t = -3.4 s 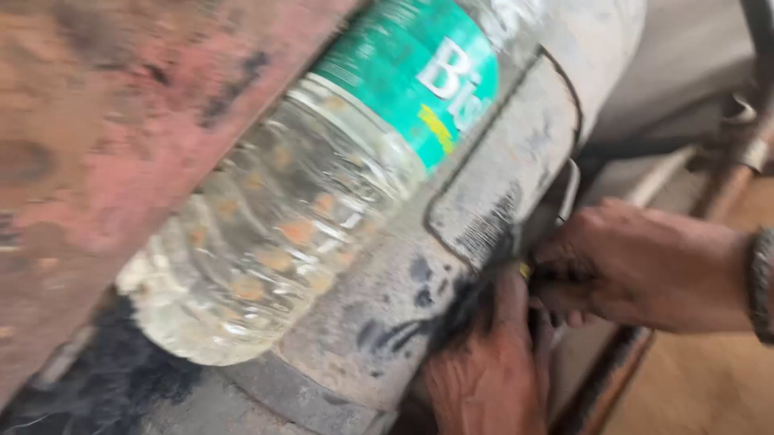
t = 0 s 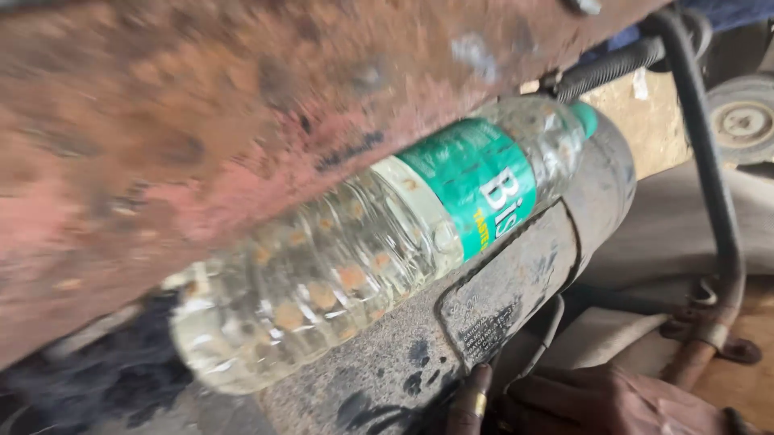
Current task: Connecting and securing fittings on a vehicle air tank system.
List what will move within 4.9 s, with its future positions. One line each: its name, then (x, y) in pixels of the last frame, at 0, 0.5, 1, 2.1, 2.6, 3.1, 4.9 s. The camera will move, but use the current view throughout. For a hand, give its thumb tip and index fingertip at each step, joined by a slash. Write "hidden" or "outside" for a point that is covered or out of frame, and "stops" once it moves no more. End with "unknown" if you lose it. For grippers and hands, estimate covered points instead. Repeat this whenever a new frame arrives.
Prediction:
right hand: (599, 392)/(555, 387) (534, 434)/(509, 411) (560, 425)/(537, 381) (497, 383)/(511, 397) unknown

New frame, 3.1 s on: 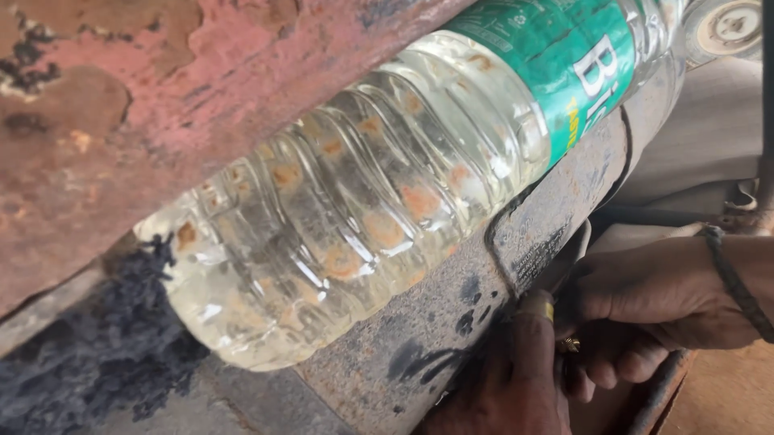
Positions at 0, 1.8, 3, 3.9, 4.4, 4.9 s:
small brass threaded fitting: (568, 346) hidden hidden hidden hidden (773, 363)
right hand: (677, 302)/(683, 317) (684, 415)/(659, 402) (725, 324)/(710, 313) (730, 322)/(710, 301) outside outside/(723, 322)

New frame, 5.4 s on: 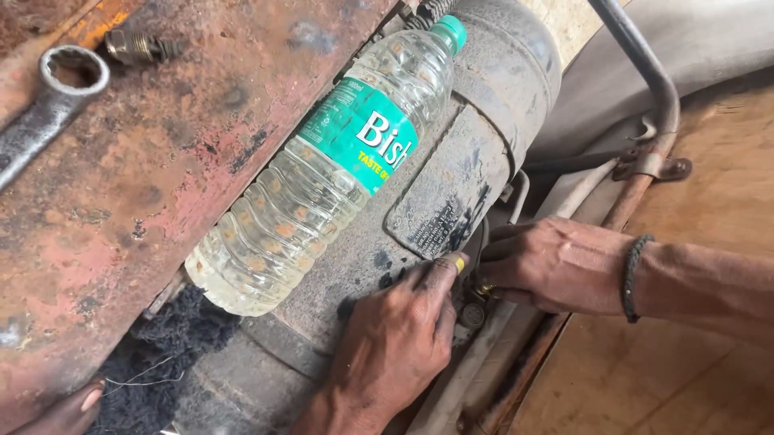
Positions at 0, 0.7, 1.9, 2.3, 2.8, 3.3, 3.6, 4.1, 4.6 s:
small brass threaded fitting: (483, 291) (480, 283) hidden (479, 265) (479, 261) (490, 246) (484, 238) (485, 246) (487, 254)
left hand: (448, 304)/(456, 258) (446, 295)/(452, 250) (467, 274)/(459, 245) (461, 276)/(450, 241) (461, 274)/(442, 226) (477, 295)/(442, 224) (496, 287)/(444, 219) (494, 277)/(450, 208) (475, 282)/(456, 213)
right hand: (501, 295)/(484, 281) (503, 292)/(496, 267) (480, 260)/(490, 248) (517, 276)/(489, 253) (534, 269)/(493, 254) (486, 266)/(473, 251) (476, 263)/(481, 245) (488, 263)/(498, 244) (513, 265)/(491, 230)

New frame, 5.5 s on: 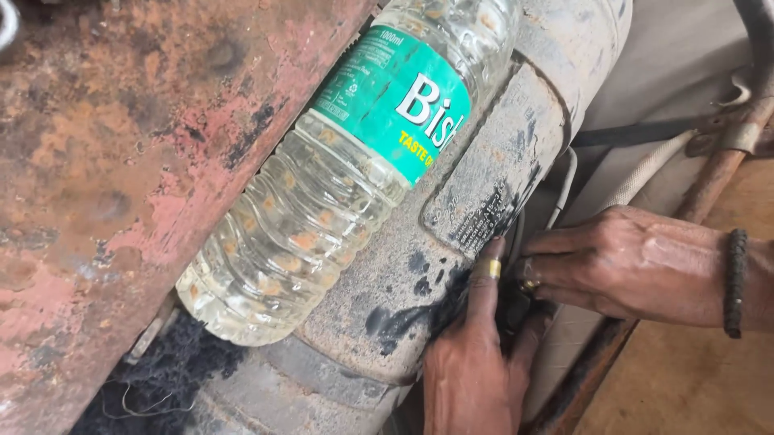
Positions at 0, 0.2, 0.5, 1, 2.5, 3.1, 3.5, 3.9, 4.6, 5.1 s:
small brass threaded fitting: (528, 284) (530, 275) (539, 264) hidden (539, 272) (534, 269) (533, 265) (546, 261) hidden hidden
left hand: (544, 323)/(486, 236) (545, 320)/(489, 231) (546, 320)/(490, 232) (564, 316)/(504, 228) (545, 322)/(488, 225) (513, 334)/(511, 278) (515, 335)/(513, 269) (530, 321)/(514, 256) (594, 335)/(527, 225) (520, 305)/(513, 240)
right hand: (560, 299)/(537, 274) (539, 297)/(518, 262) (534, 291)/(528, 258) (541, 270)/(561, 294) (574, 297)/(544, 261) (575, 282)/(536, 264) (550, 270)/(530, 256) (543, 247)/(546, 248) (644, 323)/(618, 324) (673, 361)/(640, 332)

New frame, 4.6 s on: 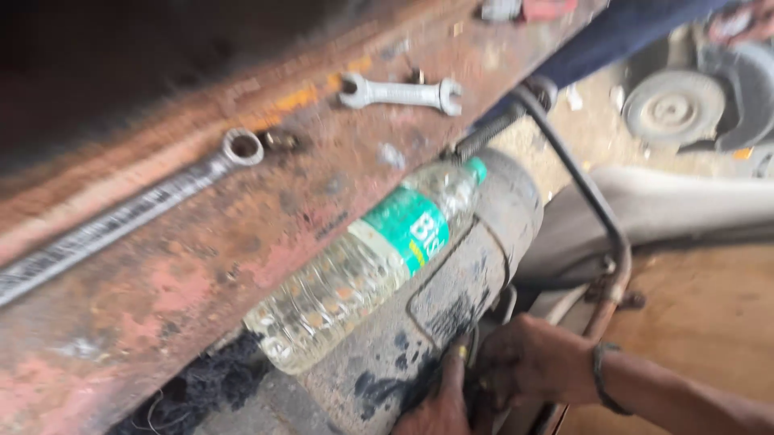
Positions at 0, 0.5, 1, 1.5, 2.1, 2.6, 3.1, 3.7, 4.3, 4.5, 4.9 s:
left hand: (484, 402)/(451, 332) (448, 389)/(446, 344) (464, 403)/(443, 337) (464, 385)/(450, 341) (469, 389)/(449, 331) (460, 403)/(440, 336) (440, 371)/(449, 332) (445, 365)/(450, 327) (456, 365)/(452, 323) (453, 365)/(446, 321) (448, 364)/(443, 320)
right hand: (496, 380)/(488, 384) (511, 404)/(499, 391) (484, 391)/(482, 379) (480, 377)/(492, 388) (475, 370)/(491, 393) (489, 387)/(475, 371) (487, 378)/(481, 369) (480, 373)/(468, 368) (495, 373)/(477, 355) (501, 373)/(473, 350) (479, 368)/(474, 362)

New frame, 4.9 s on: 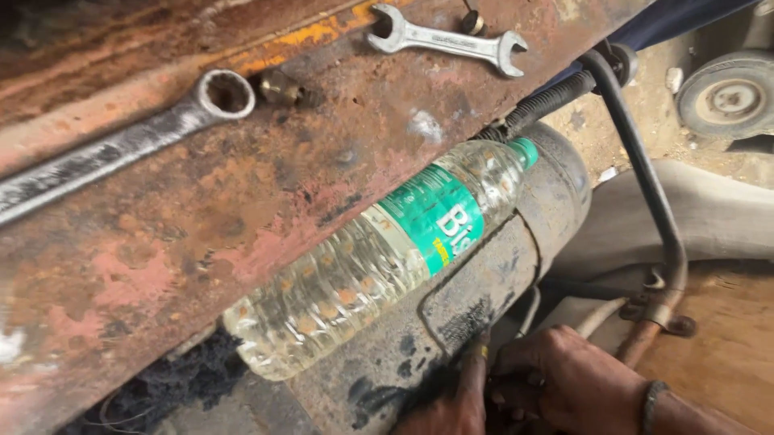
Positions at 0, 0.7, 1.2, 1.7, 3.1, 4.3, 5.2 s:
left hand: (472, 386)/(472, 329) (494, 402)/(480, 327) (489, 395)/(479, 336) (483, 417)/(476, 329) (481, 410)/(480, 336) (624, 393)/(626, 367) (607, 411)/(619, 389)
right hand: (514, 398)/(507, 389) (512, 391)/(501, 389) (514, 388)/(502, 387) (507, 385)/(492, 383) (494, 366)/(508, 383) outside (589, 434)/outside

